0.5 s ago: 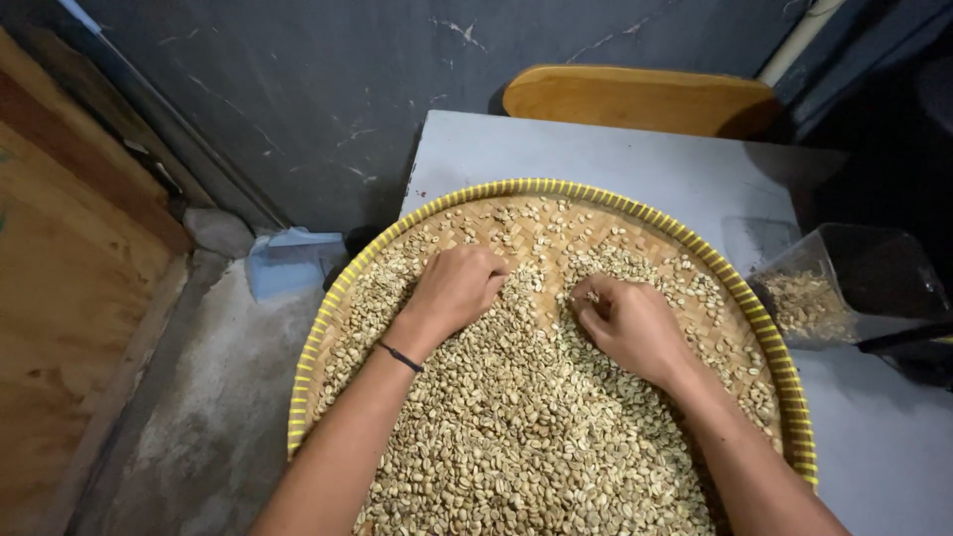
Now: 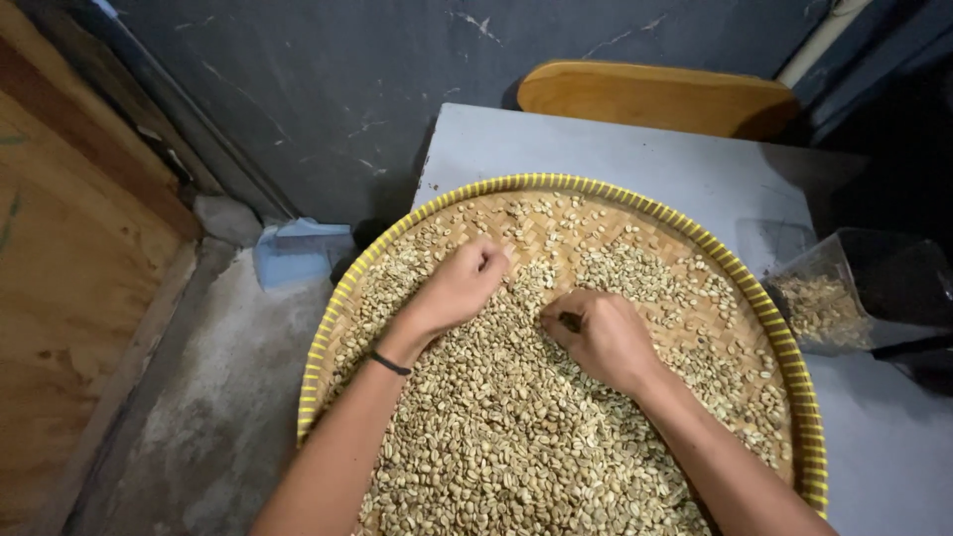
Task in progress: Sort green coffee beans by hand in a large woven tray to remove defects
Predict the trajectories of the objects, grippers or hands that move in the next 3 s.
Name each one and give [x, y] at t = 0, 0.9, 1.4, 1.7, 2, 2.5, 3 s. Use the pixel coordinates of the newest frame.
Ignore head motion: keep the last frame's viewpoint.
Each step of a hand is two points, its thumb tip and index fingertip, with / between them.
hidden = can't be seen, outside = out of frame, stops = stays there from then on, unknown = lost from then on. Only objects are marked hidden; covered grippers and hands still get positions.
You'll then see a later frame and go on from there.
left hand: [500, 266]/[505, 275] [498, 318]/[507, 319] [488, 339]/[500, 326] [491, 326]/[509, 288] [494, 327]/[514, 295] [512, 339]/[519, 332] [519, 328]/[509, 334]
right hand: [543, 333]/[542, 326] [564, 300]/[561, 292] [532, 341]/[518, 328] [533, 334]/[517, 324] [527, 336]/[524, 329] [591, 299]/[590, 301] [559, 341]/[543, 340]

